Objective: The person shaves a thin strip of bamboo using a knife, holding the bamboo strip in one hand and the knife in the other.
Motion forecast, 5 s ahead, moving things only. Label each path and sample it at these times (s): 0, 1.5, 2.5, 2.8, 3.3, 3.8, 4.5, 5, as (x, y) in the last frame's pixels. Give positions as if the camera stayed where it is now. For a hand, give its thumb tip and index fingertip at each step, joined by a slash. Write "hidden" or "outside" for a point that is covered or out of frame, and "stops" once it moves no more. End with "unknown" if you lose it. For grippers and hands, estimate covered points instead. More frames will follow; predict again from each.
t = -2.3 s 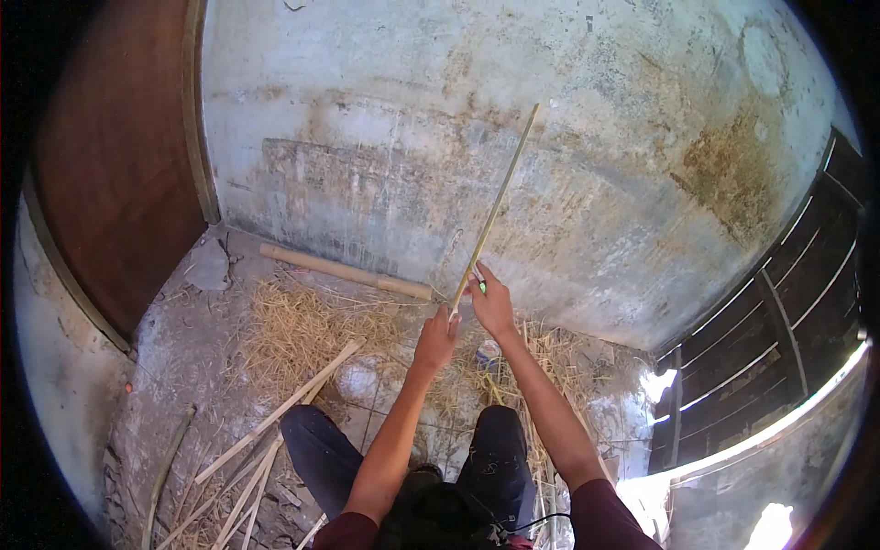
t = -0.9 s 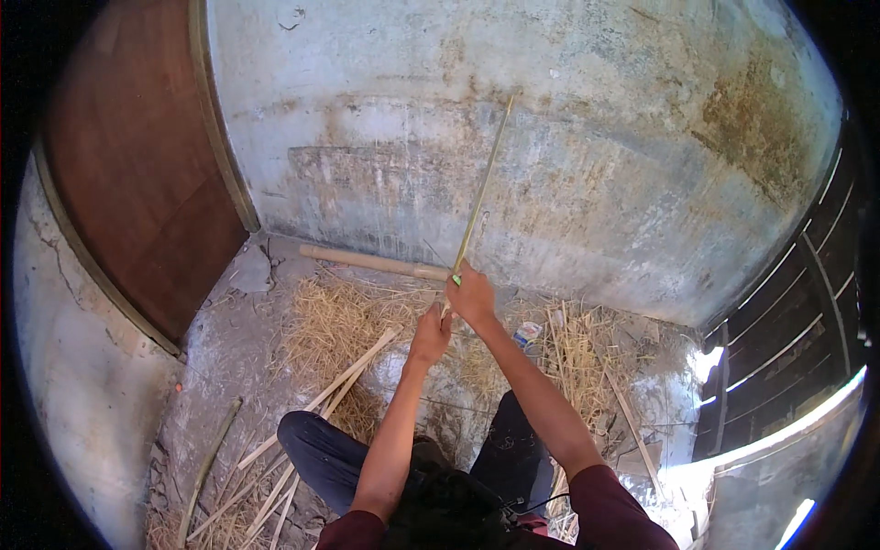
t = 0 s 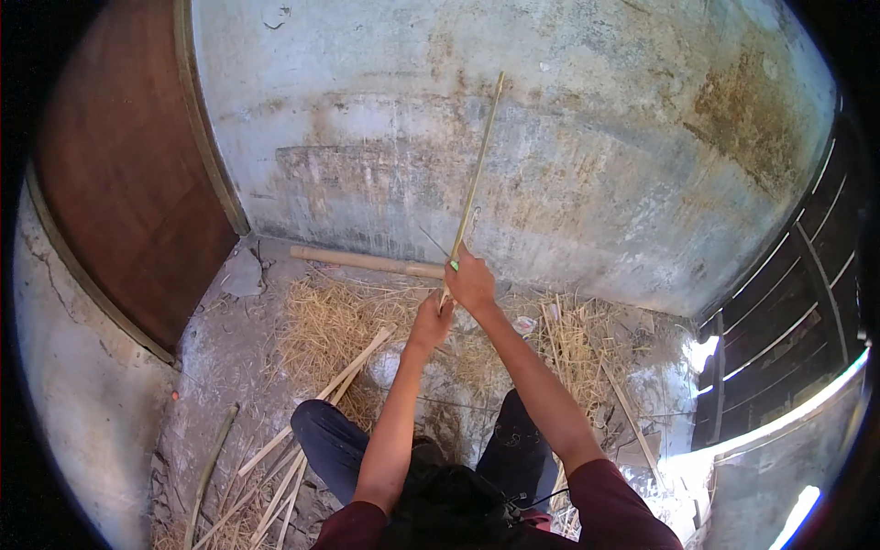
long thin bamboo strip: (459, 241) (453, 250) (442, 234) (455, 248) (443, 253) (417, 347) (431, 356) (439, 331)
green-handled knife: (447, 256) (438, 264) (421, 263) (435, 259) (435, 261) (422, 331) stops
left hand: (452, 303)/(449, 300) (445, 303)/(439, 306) (425, 297)/(428, 307) (441, 306)/(439, 306) (435, 309)/(430, 315) (418, 365)/(420, 375) (432, 369)/(432, 378) (433, 379)/(432, 384)
right hand: (448, 267)/(462, 245) (440, 273)/(459, 249) (423, 271)/(447, 230) (436, 272)/(466, 232) (430, 268)/(463, 230) (424, 338)/(434, 322) (427, 334)/(434, 333) (428, 341)/(432, 334)

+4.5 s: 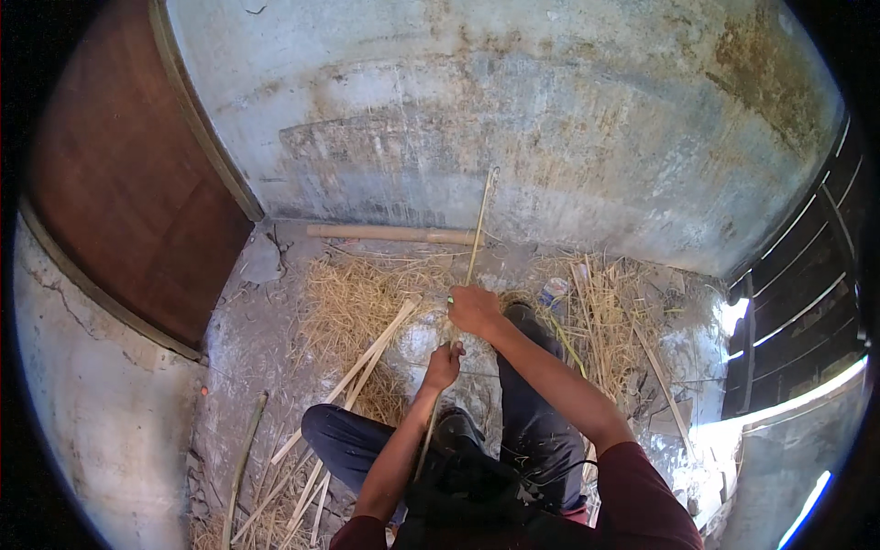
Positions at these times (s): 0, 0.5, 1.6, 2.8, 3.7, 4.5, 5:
long thin bamboo strip: (457, 330) (464, 303) (457, 324) (466, 332) (460, 334) (443, 332) (420, 327)
green-handled knife: (441, 300) (443, 304) (457, 295) (452, 309) (463, 313) (450, 304) (430, 291)
left hand: (459, 343)/(459, 352) (460, 353)/(460, 358) (460, 349)/(459, 358) (465, 339)/(465, 350) (467, 361)/(456, 360) (436, 373)/(434, 378) (415, 364)/(412, 368)
right hand: (451, 308)/(458, 305) (452, 316)/(457, 307) (462, 304)/(468, 297) (455, 317)/(462, 300) (459, 320)/(463, 331) (447, 301)/(451, 311) (427, 299)/(433, 306)

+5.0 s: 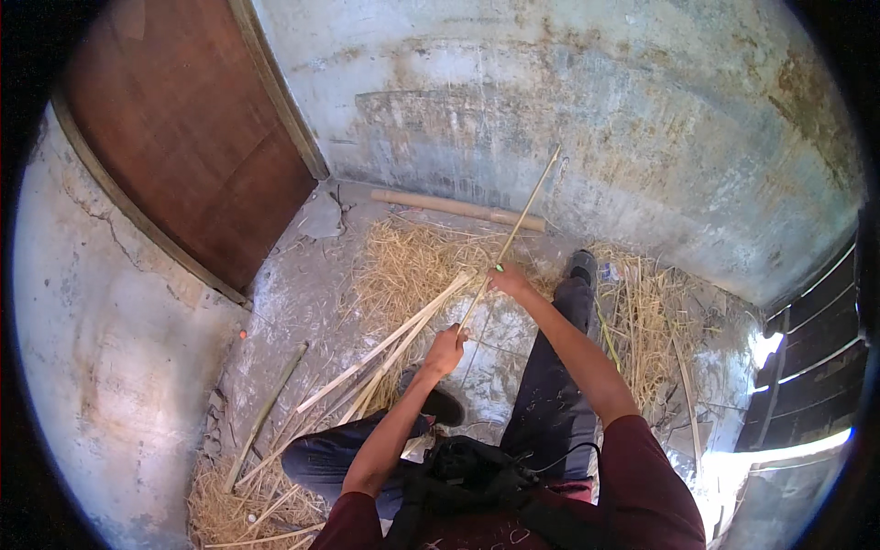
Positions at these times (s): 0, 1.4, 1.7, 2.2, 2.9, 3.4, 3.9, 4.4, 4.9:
green-handled knife: (494, 263) (486, 314) (485, 319) (489, 315) (500, 288) (499, 283) (498, 278) (503, 280) (502, 272)
left hand: (469, 329)/(464, 333) (461, 312)/(467, 302) (458, 319)/(467, 311) (460, 316)/(469, 307) (474, 288)/(483, 283) (473, 282)/(482, 277) (472, 276)/(481, 271) (473, 278)/(482, 272) (474, 269)/(480, 265)
right hand: (490, 270)/(494, 277) (489, 322)/(497, 318) (487, 325)/(494, 324) (491, 320)/(494, 319) (501, 295)/(506, 296) (500, 290)/(504, 290) (498, 285)/(503, 285) (501, 285)/(506, 284) (501, 276)/(506, 277)

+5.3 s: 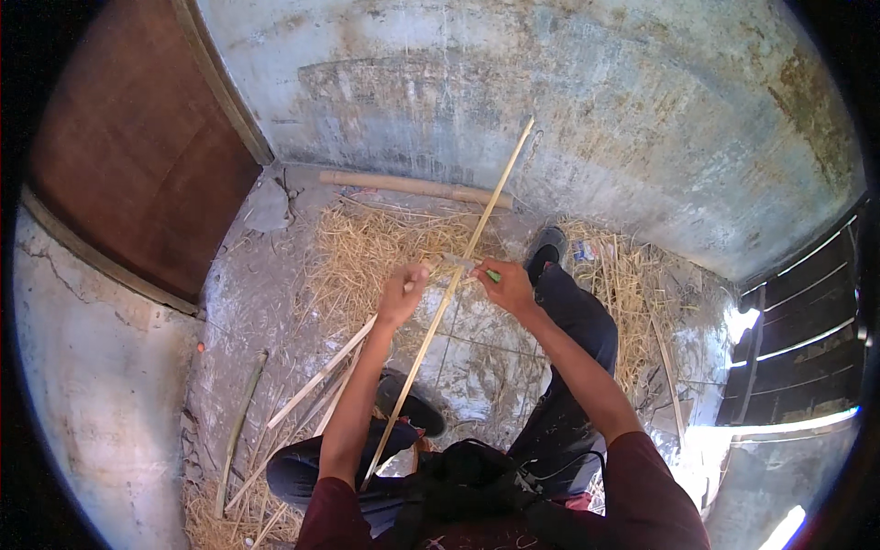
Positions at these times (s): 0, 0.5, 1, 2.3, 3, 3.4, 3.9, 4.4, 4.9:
long thin bamboo strip: (447, 297) (475, 294) (479, 294) (487, 278) (484, 266) (492, 264) (484, 267) (477, 280) (463, 308)
green-handled knife: (476, 267) (502, 269) (503, 268) (529, 242) (514, 220) (525, 208) (523, 204) (529, 219) (434, 380)
left hand: (439, 273)/(440, 274) (464, 318)/(461, 338) (471, 320)/(466, 326) (469, 324)/(463, 334) (438, 351)/(446, 368) (435, 356)/(436, 380) (433, 357)/(431, 383) (415, 353)/(433, 373) (412, 375)/(415, 352)
right hand: (486, 274)/(492, 272) (499, 274)/(502, 274) (504, 274)/(510, 273) (527, 251)/(532, 243) (515, 227)/(526, 228) (523, 215)/(531, 220) (527, 208)/(535, 211) (528, 232)/(537, 222) (446, 395)/(451, 381)

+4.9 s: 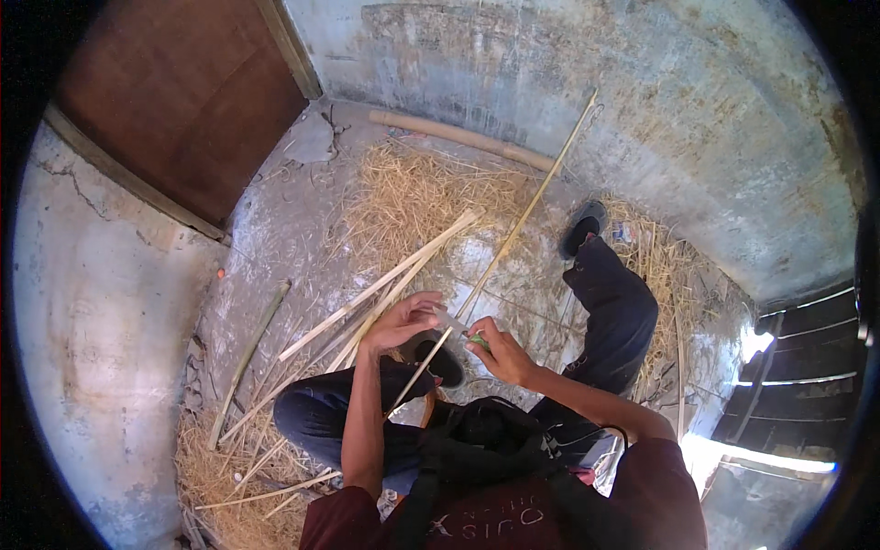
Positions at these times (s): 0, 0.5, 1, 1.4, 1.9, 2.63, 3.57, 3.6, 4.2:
long thin bamboo strip: (499, 257) (500, 254) (497, 247) (499, 245) (505, 248) (494, 247) (517, 236) stops
green-handled knife: (461, 329) (456, 339) (467, 328) (466, 322) (465, 320) (476, 292) (507, 272) (507, 273) (517, 262)
left hand: (437, 320)/(443, 298) (432, 332)/(434, 320) (443, 320)/(442, 310) (444, 314)/(440, 305) (438, 309)/(449, 312) (434, 338)/(439, 343) (462, 331)/(451, 349) (462, 330)/(451, 348) (455, 324)/(444, 343)
right hand: (471, 345)/(478, 332) (464, 354)/(468, 348) (473, 343)/(477, 340) (474, 336)/(477, 334) (475, 331)/(480, 328) (482, 305)/(485, 301) (508, 284)/(514, 280) (509, 285)/(515, 280) (529, 280)/(533, 259)

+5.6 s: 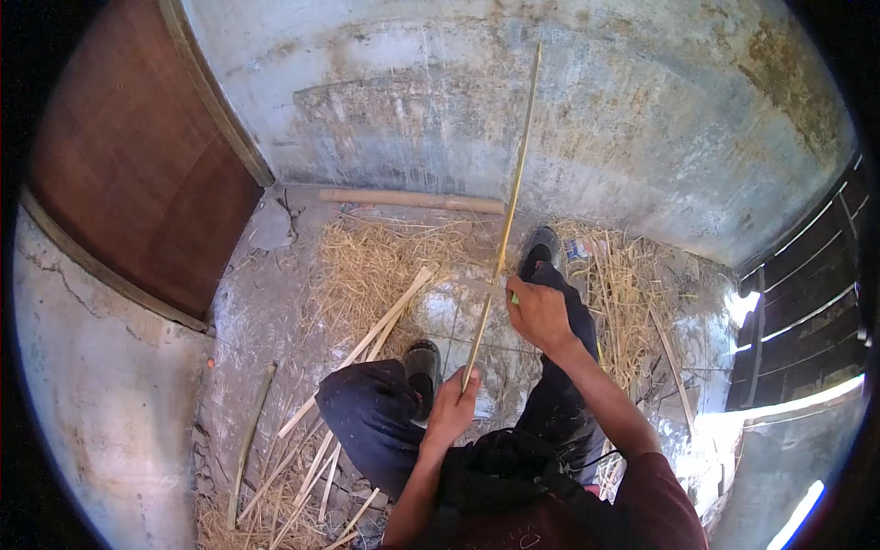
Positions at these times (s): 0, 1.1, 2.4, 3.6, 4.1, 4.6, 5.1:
long thin bamboo strip: (502, 252) (503, 243) (513, 237) (516, 226) (515, 220) (526, 221) (522, 218)
green-handled knife: (506, 290) (514, 260) (528, 171) (535, 106) (530, 94) (546, 62) (555, 127)
left hand: (473, 371)/(472, 385) (477, 371)/(475, 388) (478, 379)/(475, 383) (477, 382)/(474, 386) (476, 382)/(471, 389) (472, 402)/(473, 394) (480, 386)/(476, 388)
right hand: (509, 300)/(513, 292) (524, 268)/(527, 260) (536, 187)/(537, 186) (544, 117)/(545, 117) (540, 103)/(546, 104) (555, 73)/(562, 78) (550, 132)/(552, 127)

